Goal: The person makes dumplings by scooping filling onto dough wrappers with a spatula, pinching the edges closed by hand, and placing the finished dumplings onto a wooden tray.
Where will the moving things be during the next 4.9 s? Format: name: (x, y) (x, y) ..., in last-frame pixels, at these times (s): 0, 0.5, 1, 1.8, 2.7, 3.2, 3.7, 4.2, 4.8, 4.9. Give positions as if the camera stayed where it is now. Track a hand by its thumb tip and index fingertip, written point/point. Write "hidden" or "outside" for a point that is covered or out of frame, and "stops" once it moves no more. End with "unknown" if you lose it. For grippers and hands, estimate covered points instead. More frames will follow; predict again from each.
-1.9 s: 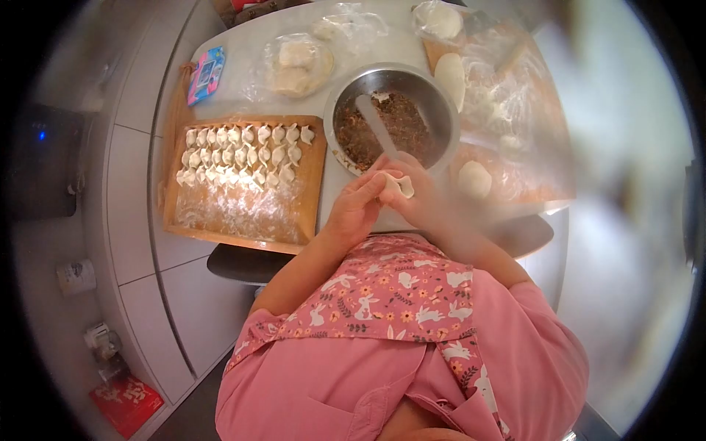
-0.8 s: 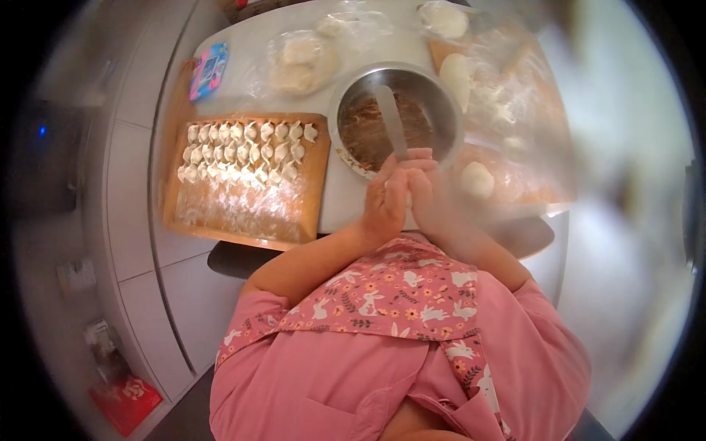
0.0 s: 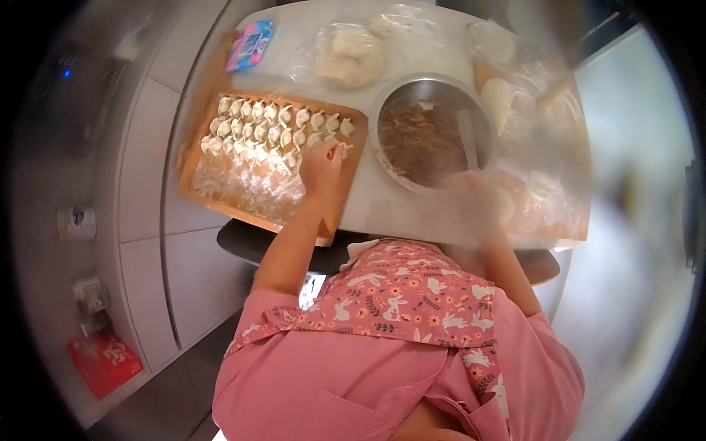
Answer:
flat metal spatula: (468, 143) (538, 177) (507, 176) (457, 153) (425, 179) (410, 191) (426, 174) (418, 181) (425, 178) (421, 176)
dumpling wrapper / dumpling: (500, 205) (500, 205) (497, 197) (434, 209) (387, 186) (392, 181) stops
left hand: (341, 149)/(337, 147) (346, 142)/(341, 143) (345, 144)/(341, 138) (433, 178)/(448, 185) (383, 175)/(389, 169) (397, 175)/(401, 167) (402, 178)/(395, 162) (385, 171)/(390, 158) stops
right hand: (455, 179)/(458, 183) (512, 199)/(514, 196) (487, 204)/(490, 201) (444, 199)/(442, 192) (441, 187)/(433, 178) (435, 220)/(426, 198) (438, 181)/(432, 171) (438, 202)/(431, 189) (442, 191)/(435, 179) (439, 187)/(433, 180)

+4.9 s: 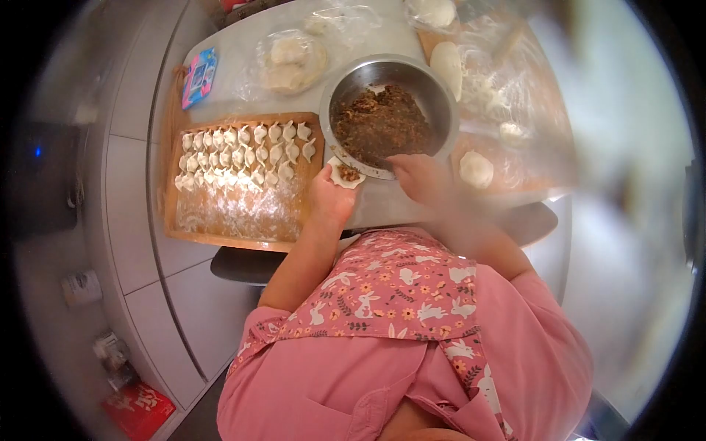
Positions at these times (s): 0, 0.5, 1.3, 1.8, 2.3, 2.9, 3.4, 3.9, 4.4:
flat metal spatula: (382, 160) (365, 173) (370, 156) (375, 140) (388, 128) (390, 122) (358, 153) (346, 155) (341, 135)
dumpling wrapper / dumpling: (346, 172) (348, 173) (352, 174) (356, 175) (352, 169) (377, 186) (373, 201) (369, 196) (374, 213)
left hand: (348, 163)/(349, 151) (335, 164)/(351, 151) (332, 184)/(350, 175) (324, 159)/(354, 153) (321, 149)/(351, 142) (384, 182)/(397, 178) (368, 187)/(386, 173) (360, 182)/(382, 165) (358, 185)/(391, 164)
right hand: (402, 166)/(395, 161) (402, 201)/(389, 186) (398, 204)/(380, 189) (411, 182)/(391, 168) (399, 185)/(391, 173) (390, 177)/(393, 174) (378, 190)/(369, 181) (371, 171)/(366, 197) (372, 181)/(364, 188)

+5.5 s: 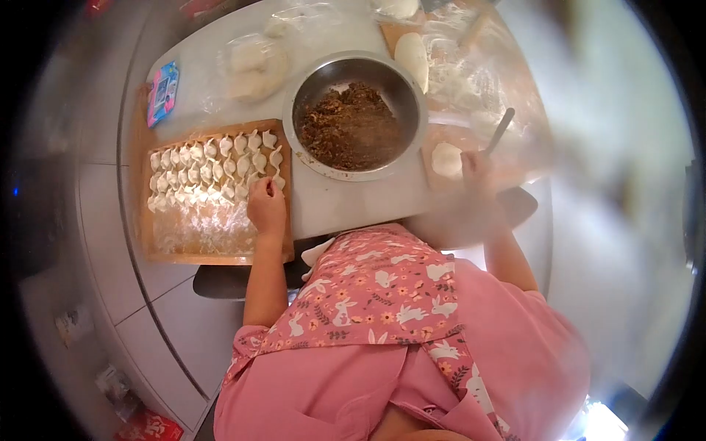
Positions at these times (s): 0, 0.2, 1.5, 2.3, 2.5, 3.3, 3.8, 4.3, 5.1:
flat metal spatula: (498, 135) (462, 132) (368, 140) (349, 160) (352, 164) (344, 158) (339, 166) (344, 154) (321, 173)
dumpling wrapper / dumpling: (447, 160) (446, 156) (358, 213) (310, 182) (311, 181) (310, 178) (305, 175) (301, 173) (298, 171)
left hand: (274, 183)/(271, 180) (269, 181)/(266, 177) (352, 191)/(364, 187) (297, 177)/(303, 168) (314, 177)/(306, 162) (319, 171)/(314, 159) (308, 169)/(305, 157) (303, 168)/(302, 156) (285, 163)/(301, 151)
right hand: (466, 158)/(466, 157) (441, 166)/(443, 162) (399, 170)/(389, 146) (367, 160)/(356, 156) (371, 176)/(358, 167) (370, 168)/(354, 153) (365, 177)/(356, 164) (368, 162)/(357, 151) (362, 199)/(334, 180)

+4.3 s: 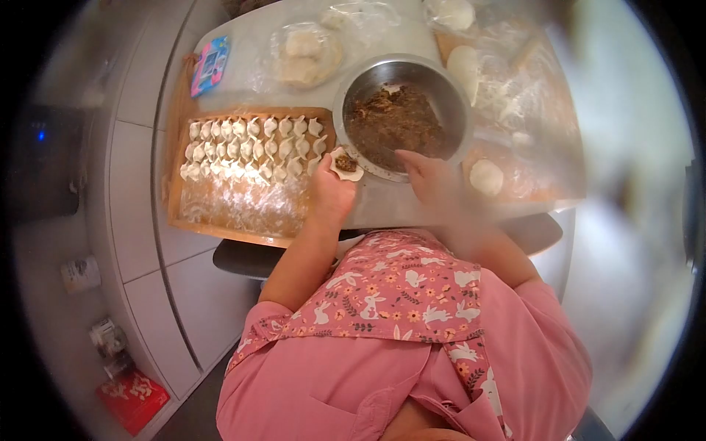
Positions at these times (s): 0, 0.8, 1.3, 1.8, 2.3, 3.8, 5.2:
flat metal spatula: (390, 153) (365, 167) (360, 167) (358, 181) (356, 183) (383, 129) (360, 152)
dumpling wrapper / dumpling: (346, 164) (344, 162) (341, 163) (344, 173) (329, 172) (382, 188) (383, 248)
left hand: (347, 160)/(348, 148) (330, 152)/(347, 144) (344, 159)/(344, 144) (350, 174)/(346, 154) (319, 168)/(331, 157) (374, 184)/(383, 178) (375, 218)/(411, 197)
right hand: (412, 165)/(403, 152) (401, 200)/(377, 177) (392, 191)/(370, 169) (393, 210)/(371, 187) (401, 212)/(373, 191) (385, 190)/(378, 183) (384, 222)/(382, 225)

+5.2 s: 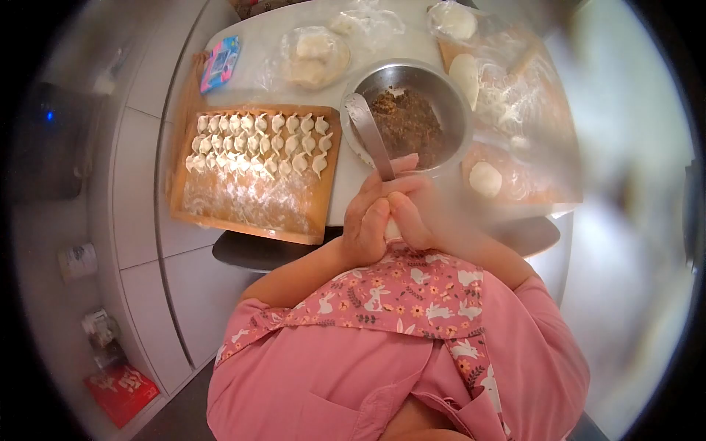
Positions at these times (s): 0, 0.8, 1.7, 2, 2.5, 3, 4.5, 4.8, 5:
flat metal spatula: (371, 138) hidden (520, 155) (521, 153) (519, 154) (517, 151) (539, 145) (526, 145) (522, 142)
dumpling wrapper / dumpling: (392, 226) (187, 182) (185, 173) (197, 173) stops
left hand: (384, 199)/(417, 182) (184, 182)/(184, 180) (188, 167)/(181, 161) (218, 152)/(210, 139) (333, 174)/(334, 154) (399, 207)/(405, 191) (486, 184)/(485, 159) (484, 188)/(484, 160) (474, 179)/(475, 171)
right hand: (392, 204)/(389, 209) (410, 153)/(410, 165) (494, 183)/(495, 179) (495, 174)/(500, 170) (492, 174)/(495, 175) (492, 174)/(495, 175) (511, 163)/(510, 161) (498, 160)/(496, 158) (489, 163)/(493, 158)

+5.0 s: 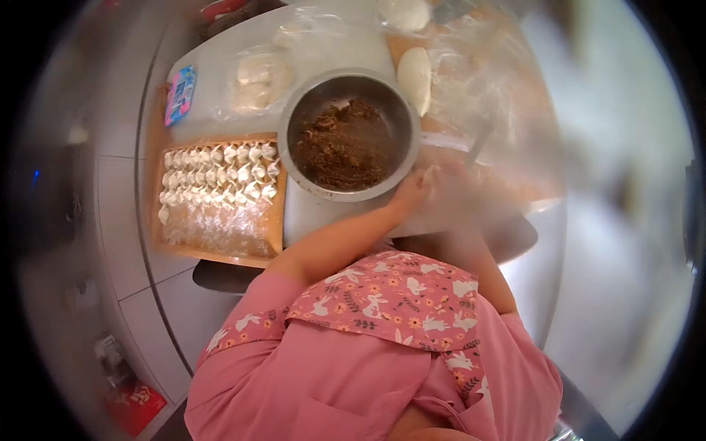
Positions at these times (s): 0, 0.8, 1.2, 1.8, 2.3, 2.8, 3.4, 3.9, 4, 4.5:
flat metal spatula: (478, 144) (450, 156) (414, 151) (360, 146) (351, 168) (350, 175) (340, 159) (337, 163) (337, 169) (358, 165)
round dough wrapper: (431, 179) (416, 206) (417, 217) (342, 223) (323, 227) (313, 219) (328, 163) (328, 159) (328, 157) (324, 166)
left hand: (431, 187)/(433, 178) (432, 180)/(439, 187) (432, 203)/(440, 216) (340, 220)/(352, 208) (312, 213)/(326, 209) (302, 209)/(311, 200) (301, 158)/(321, 147) (293, 141)/(323, 134) (295, 145)/(321, 135) (307, 161)/(319, 148)
right hand: (438, 174)/(444, 167) (430, 198)/(428, 188) (433, 205)/(436, 193) (393, 180)/(372, 154) (378, 172)/(359, 163) (368, 172)/(359, 175) (382, 178)/(356, 159) (382, 195)/(358, 169) (380, 198)/(354, 175) (381, 189)/(372, 171)

